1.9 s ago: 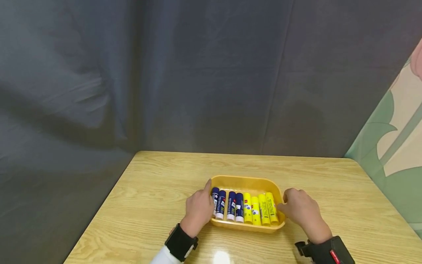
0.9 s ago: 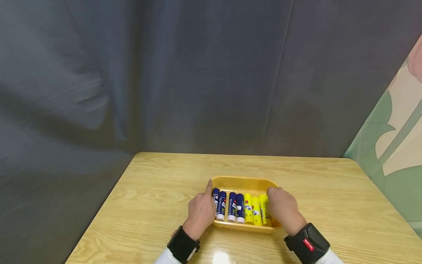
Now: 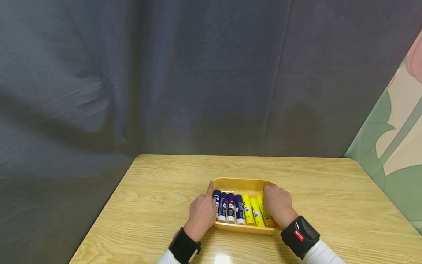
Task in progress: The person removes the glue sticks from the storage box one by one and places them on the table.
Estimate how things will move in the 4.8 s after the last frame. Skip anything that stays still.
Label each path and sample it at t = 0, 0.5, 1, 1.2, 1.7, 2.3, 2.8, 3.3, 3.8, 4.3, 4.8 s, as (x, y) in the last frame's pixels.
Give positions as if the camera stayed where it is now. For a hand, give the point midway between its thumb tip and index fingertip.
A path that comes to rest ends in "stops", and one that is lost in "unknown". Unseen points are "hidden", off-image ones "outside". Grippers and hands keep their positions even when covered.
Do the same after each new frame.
yellow glue stick: (263, 195) hidden hidden hidden (268, 202) (270, 201) (272, 198) (274, 194) (276, 194) (280, 192) (292, 191)
right hand: (271, 197) (269, 197) (269, 196) (269, 195) (269, 194) (271, 190) (272, 187) (273, 184) (274, 185) (278, 184) (292, 182)

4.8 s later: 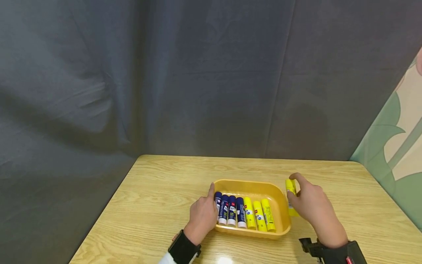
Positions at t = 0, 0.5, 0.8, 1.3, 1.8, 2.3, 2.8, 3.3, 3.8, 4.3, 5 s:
yellow glue stick: (291, 197) (299, 203) (299, 208) (297, 210) (297, 209) (297, 208) (297, 213) stops
yellow glue stick: (268, 215) (268, 215) (268, 215) (268, 215) (268, 215) (268, 215) (268, 215) (268, 215) (268, 215) (265, 212) (263, 206)
right hand: (294, 186) (303, 193) (302, 198) (300, 202) (300, 202) (302, 200) (304, 199) (295, 191) (271, 205) (270, 203) (270, 198)

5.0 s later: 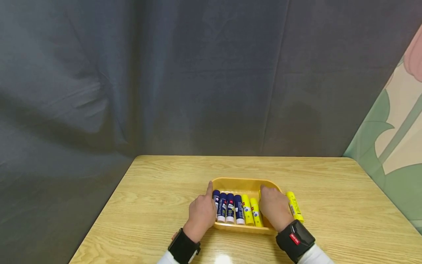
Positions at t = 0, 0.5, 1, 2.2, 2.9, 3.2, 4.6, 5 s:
yellow glue stick: (260, 202) (260, 199) (260, 196) (276, 188) (279, 187) (281, 187) (304, 199) (307, 204)
right hand: (268, 195) (267, 196) (266, 191) (279, 179) (283, 178) (285, 178) (307, 189) (309, 194)

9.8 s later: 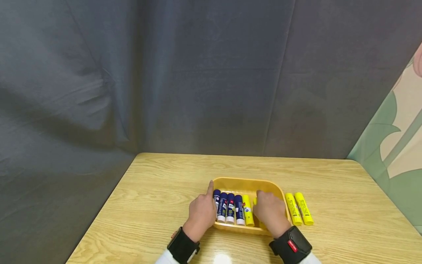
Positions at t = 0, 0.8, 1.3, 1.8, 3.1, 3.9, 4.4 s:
yellow glue stick: (255, 207) (255, 197) (256, 195) (259, 189) (279, 187) (294, 188) (301, 191)
right hand: (262, 202) (262, 195) (263, 192) (263, 186) (284, 178) (299, 180) (305, 183)

